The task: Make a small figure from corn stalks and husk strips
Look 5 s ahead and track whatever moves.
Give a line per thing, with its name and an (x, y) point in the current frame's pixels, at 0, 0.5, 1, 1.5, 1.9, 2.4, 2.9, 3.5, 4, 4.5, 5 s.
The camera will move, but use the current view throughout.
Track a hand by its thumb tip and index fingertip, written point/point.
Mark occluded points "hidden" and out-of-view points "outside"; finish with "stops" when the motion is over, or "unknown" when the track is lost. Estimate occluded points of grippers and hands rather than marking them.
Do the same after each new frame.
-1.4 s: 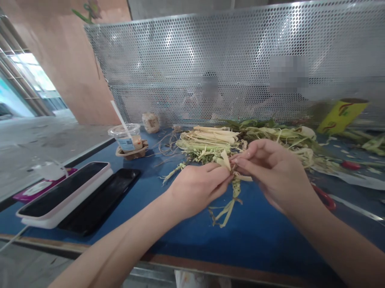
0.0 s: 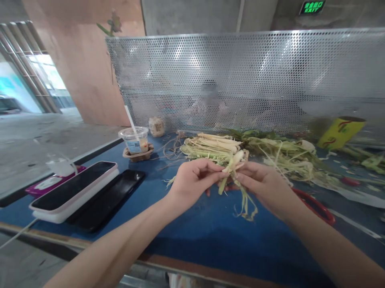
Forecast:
small corn husk figure: (236, 177) (237, 181) (230, 176) (230, 182) (234, 184) (234, 178) (231, 196) (239, 196) (239, 209) (252, 231) (238, 207)
left hand: (227, 176)/(222, 176) (225, 179)/(226, 180) (230, 184)/(214, 177) (224, 177)/(224, 183) (229, 187)/(227, 191) (224, 180)/(225, 184) (230, 197)/(235, 193) (230, 192)/(230, 190) (235, 206)/(238, 206) (244, 217)/(238, 231) (236, 209)/(243, 188)
right hand: (234, 173)/(229, 167) (232, 180)/(232, 177) (233, 175)/(238, 174) (236, 179)/(235, 183) (240, 180)/(252, 197) (235, 170)/(247, 187) (233, 178)/(247, 195) (238, 177)/(238, 178) (239, 201)/(243, 196) (244, 223)/(243, 213) (241, 200)/(244, 197)

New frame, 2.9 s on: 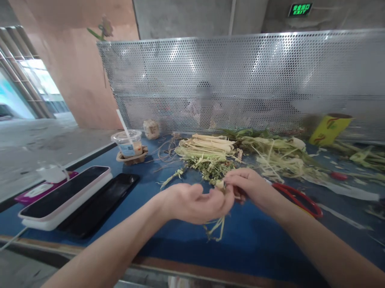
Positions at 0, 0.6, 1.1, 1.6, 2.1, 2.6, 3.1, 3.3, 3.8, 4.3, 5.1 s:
small corn husk figure: (221, 196) (227, 196) (227, 208) (237, 229) (225, 206) (227, 198) (227, 200) (227, 216) (230, 223) (228, 217) (221, 202)
left hand: (219, 197)/(224, 192) (217, 192)/(218, 190) (221, 206)/(225, 205) (230, 216)/(224, 229) (224, 209)/(229, 188) (216, 197)/(231, 183) (228, 234)/(239, 242) (236, 248)/(245, 244) (229, 239)/(249, 245) (227, 233)/(256, 235) (220, 189)/(192, 140)
right hand: (223, 179)/(236, 194) (226, 177)/(226, 178) (227, 200)/(232, 195) (231, 221)/(230, 212) (229, 199)/(231, 196) (233, 196)/(236, 192) (227, 199)/(228, 197) (230, 206)/(229, 204) (232, 215)/(231, 211) (230, 209)/(229, 207) (221, 194)/(223, 195)

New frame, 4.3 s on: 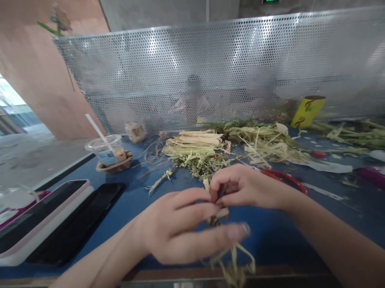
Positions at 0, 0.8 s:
small corn husk figure: (214, 217) (207, 201)
left hand: (214, 234)/(241, 233) (205, 187)/(172, 138)
right hand: (217, 206)/(216, 205) (208, 192)/(210, 192)

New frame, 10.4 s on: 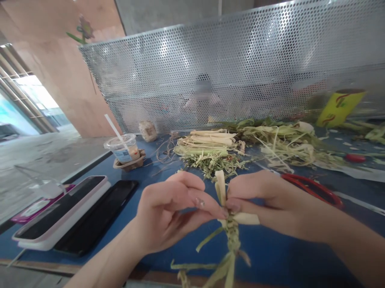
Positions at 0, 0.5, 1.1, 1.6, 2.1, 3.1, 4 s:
small corn husk figure: (230, 226) (234, 240) (224, 234) (209, 190) (216, 181) (215, 175) (217, 174)
right hand: (229, 206)/(248, 224) (236, 211)/(251, 232) (232, 203)/(245, 228) (218, 181)/(205, 184) (218, 183)/(217, 173) (217, 184)/(218, 164) (219, 179)/(222, 162)

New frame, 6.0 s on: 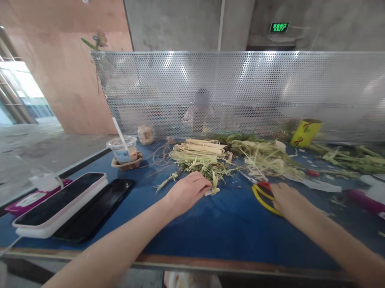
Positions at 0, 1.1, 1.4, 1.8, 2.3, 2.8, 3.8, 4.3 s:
small corn husk figure: (212, 190) (213, 189) (214, 190) (214, 189) (213, 190) (213, 189) (214, 204) (214, 204)
red and yellow handled scissors: (263, 193) hidden hidden (267, 213) (262, 213) (261, 212) (274, 208) (279, 207)
corn husk trimmings: hidden hidden hidden hidden hidden hidden (211, 175) (235, 167)
left hand: (210, 188)/(213, 188) (208, 190)/(209, 191) (210, 190)/(209, 191) (210, 193)/(209, 196) (210, 194)/(207, 197) (209, 192)/(208, 194) (218, 174)/(215, 178) (255, 183)/(253, 144)

